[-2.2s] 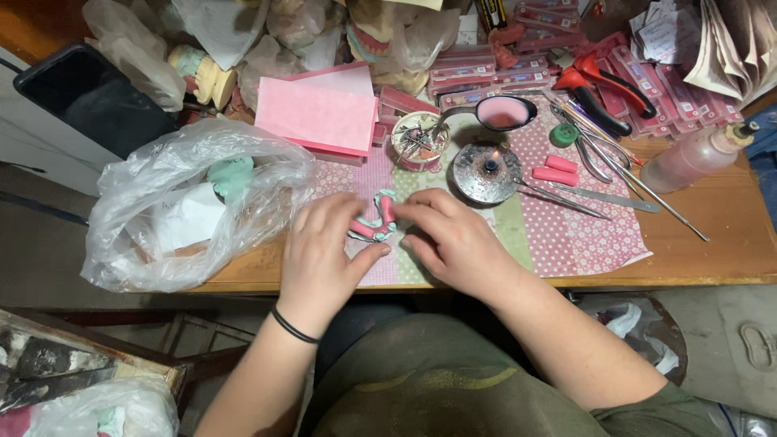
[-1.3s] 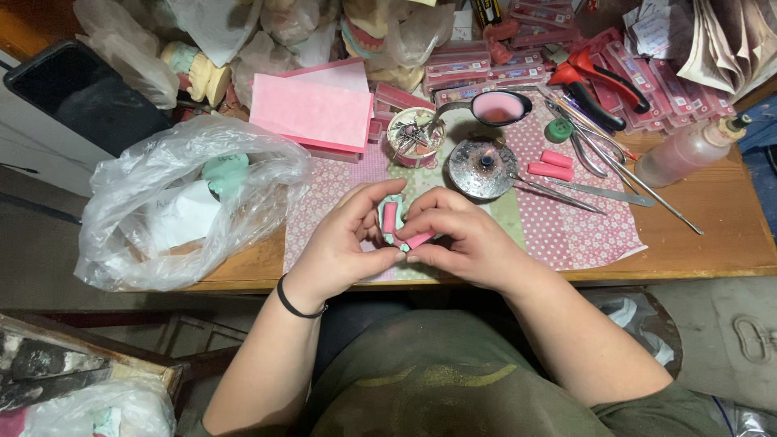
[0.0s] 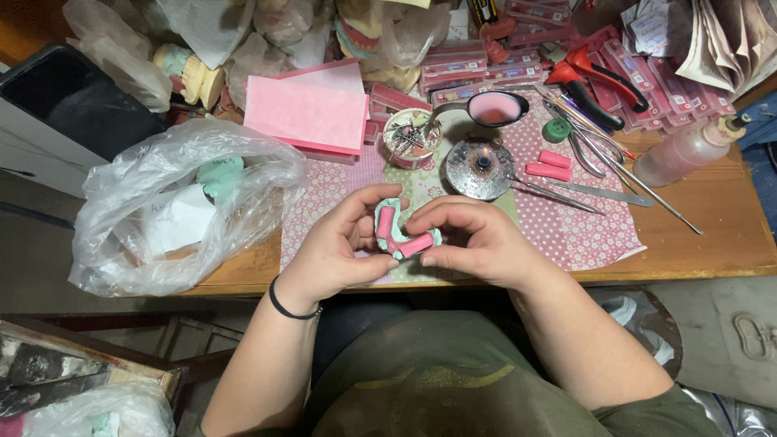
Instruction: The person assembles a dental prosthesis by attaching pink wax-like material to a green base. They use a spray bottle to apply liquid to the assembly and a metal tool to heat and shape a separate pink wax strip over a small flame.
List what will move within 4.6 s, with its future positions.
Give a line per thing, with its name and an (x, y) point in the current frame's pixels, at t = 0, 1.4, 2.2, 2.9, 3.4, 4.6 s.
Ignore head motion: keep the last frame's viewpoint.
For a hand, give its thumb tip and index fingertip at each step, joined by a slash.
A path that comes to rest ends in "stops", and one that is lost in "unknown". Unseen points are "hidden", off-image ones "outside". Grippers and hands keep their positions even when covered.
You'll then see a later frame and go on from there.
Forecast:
green dental cast with two pink wax blocks: (399, 233) (419, 278) (415, 208) (396, 189) stops
translucent pinkish squeeze bottle with nozzle: (685, 153) (685, 153) (685, 153) (468, 231) (447, 236) (446, 232)
left hand: (397, 266)/(396, 198) (407, 293)/(435, 225) (416, 244)/(402, 172) (408, 219)/(367, 168) (405, 216)/(361, 169) (410, 213)/(363, 173)
right hand: (418, 261)/(412, 235) (415, 266)/(403, 245) (680, 162)/(760, 146) (445, 265)/(479, 205) (420, 261)/(457, 214) (423, 251)/(458, 212)

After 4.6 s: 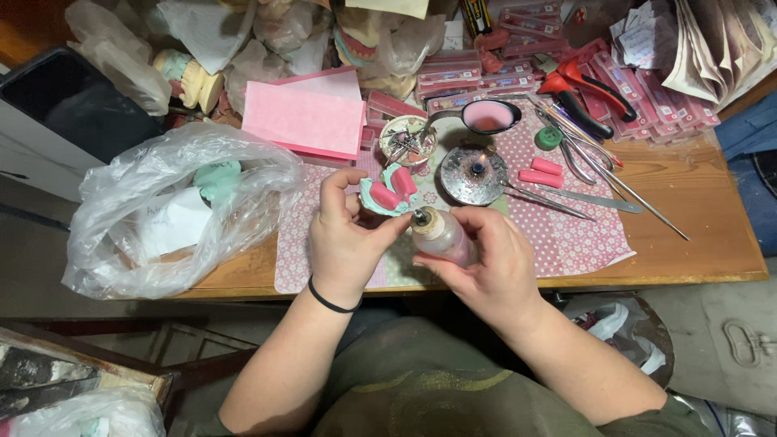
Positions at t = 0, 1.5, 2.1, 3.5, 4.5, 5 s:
green dental cast with two pink wax blocks: (388, 193) (401, 197) (376, 201) (252, 205) (349, 220) (331, 224)
translucent pinkish squeeze bottle with nozzle: (442, 237) (466, 227) (638, 168) (652, 170) stops
left hand: (406, 218)/(360, 178) (411, 226)/(379, 153) (388, 233)/(353, 163) (286, 235)/(222, 174) (343, 248)/(346, 205) (309, 249)/(331, 235)
right hand: (418, 256)/(453, 217) (440, 252)/(470, 206) (607, 180)/(657, 143) (363, 307)/(380, 218) (367, 217)/(359, 206) (387, 222)/(349, 220)

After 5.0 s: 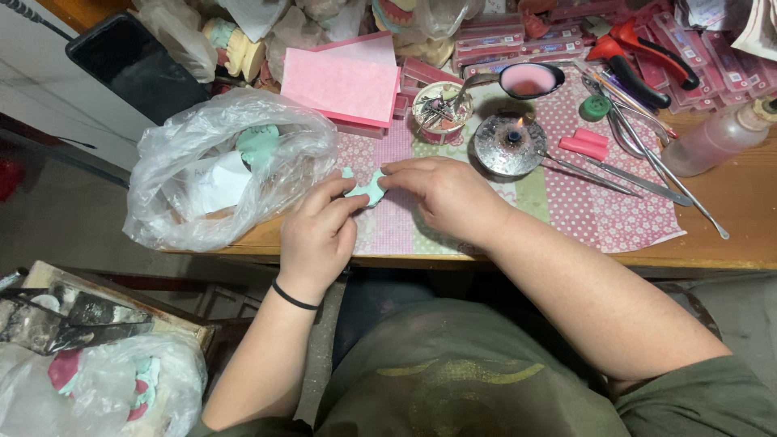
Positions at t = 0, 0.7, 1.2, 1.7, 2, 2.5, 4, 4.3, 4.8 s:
green dental cast with two pink wax blocks: (365, 189) (366, 189) (374, 188) (381, 182) (374, 186) (384, 192) (395, 206) (396, 204) (408, 213)
left hand: (343, 213)/(364, 200) (341, 211)/(367, 202) (375, 207)/(370, 185) (380, 194)/(384, 179) (374, 194)/(379, 179) (356, 169)/(378, 163) (390, 205)/(395, 162) (394, 203)/(401, 160) (396, 203)/(408, 167)
right hand: (421, 189)/(383, 186) (414, 191)/(388, 192) (416, 180)/(380, 161) (412, 168)/(395, 157) (412, 170)/(399, 159) (402, 184)/(395, 155) (397, 195)/(397, 179) (393, 206)/(386, 170) (399, 203)/(394, 184)

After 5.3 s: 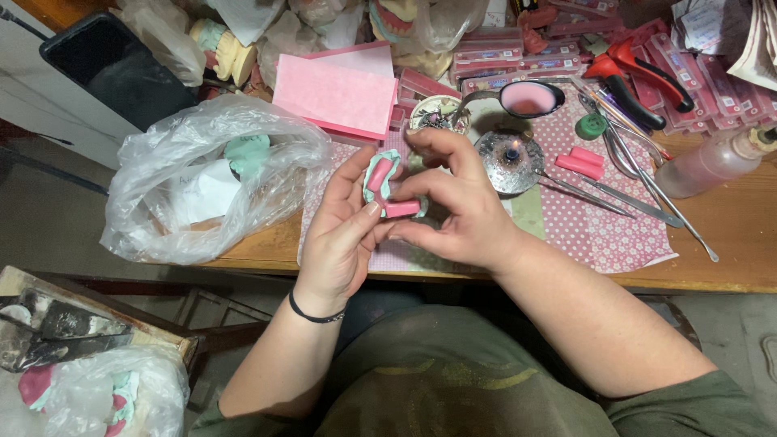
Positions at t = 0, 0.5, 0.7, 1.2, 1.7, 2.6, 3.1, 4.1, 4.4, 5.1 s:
green dental cast with two pink wax blocks: (390, 188) (389, 187) (388, 184) (380, 186) (374, 187) (283, 222) (186, 178) (169, 190) hidden hidden
clear plastic bag with green cast and white paper: (211, 178) (211, 178) (211, 178) (211, 178) (211, 178) (205, 175) (201, 173) (189, 181) (211, 159) (233, 193)
left hand: (378, 202)/(369, 148) (380, 203)/(368, 154) (379, 200)/(367, 153) (372, 204)/(359, 155) (364, 205)/(348, 157) (191, 223)/(198, 217) (170, 236)/(143, 251) (177, 227)/(95, 174) (227, 216)/(225, 166) (234, 232)/(210, 137)
right hand: (388, 233)/(399, 193) (383, 217)/(392, 205) (385, 216)/(390, 198) (391, 221)/(392, 198) (392, 228)/(387, 183) (317, 247)/(312, 214) (211, 205)/(208, 182) (283, 157)/(283, 146) (256, 186)/(262, 160) (268, 220)/(229, 196)

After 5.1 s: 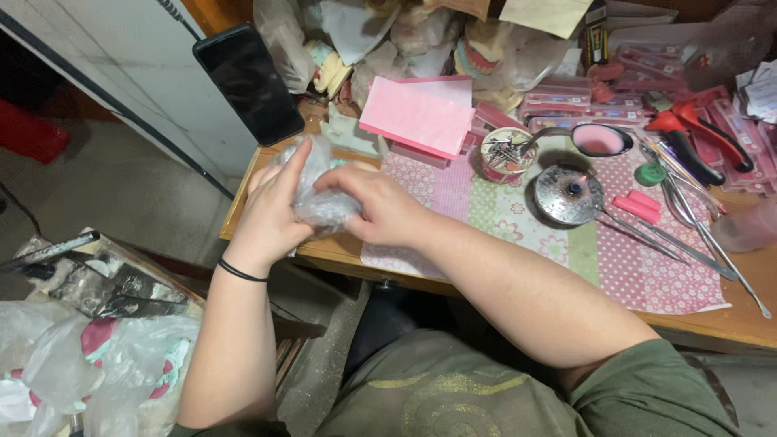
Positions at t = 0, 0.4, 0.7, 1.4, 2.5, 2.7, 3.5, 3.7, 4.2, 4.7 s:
clear plastic bag with green cast and white paper: (318, 188) (271, 183) (174, 211) outside outside outside (30, 279) (45, 285) (7, 307) (7, 307)
clear plastic bag with green and dark pink casts: (148, 376) (148, 376) (148, 376) (148, 376) (144, 432) (156, 422) (115, 423) (88, 376) (290, 197) (311, 182)
green dental cast with dark pink baseplate: (168, 370) (168, 370) hidden hidden hidden hidden (150, 390) (133, 349) (307, 201) (313, 199)
left hand: (309, 224)/(308, 138) (262, 179)/(241, 151) (178, 197)/(139, 183) outside outside outside (7, 276)/outside (45, 283)/(32, 285) (103, 290)/(65, 275) (288, 211)/(300, 187)
right hand: (344, 217)/(316, 190) (367, 182)/(353, 163) (310, 240)/(327, 173) (230, 363)/(205, 359) (186, 409)/(158, 415) (211, 388)/(162, 408) (139, 405)/(145, 388) (119, 366)/(117, 343) (334, 210)/(306, 190) (347, 233)/(346, 225)

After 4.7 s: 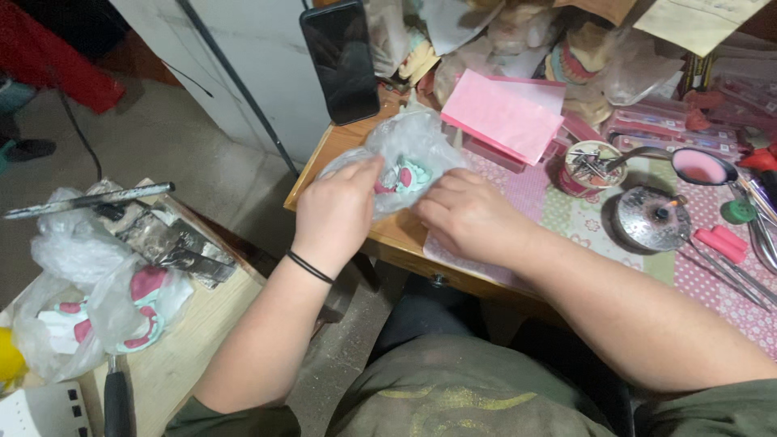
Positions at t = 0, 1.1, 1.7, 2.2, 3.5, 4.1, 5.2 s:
clear plastic bag with green and dark pink casts: (395, 164) (367, 155) (370, 166) stops
green dental cast with dark pink baseplate: (392, 181) (376, 188) (482, 197) (559, 225) (561, 232) stops
left hand: (366, 188)/(383, 167) (383, 206)/(383, 177) (492, 215)/(483, 194) (544, 236)/(556, 225) (552, 247)/(564, 214) (548, 254)/(556, 202) (535, 233)/(535, 202)
right hand: (421, 219)/(419, 212) (413, 212)/(409, 198) (487, 180)/(484, 172) (571, 230)/(564, 202) (582, 262)/(592, 248) (577, 264)/(586, 247) (579, 242)/(570, 225)

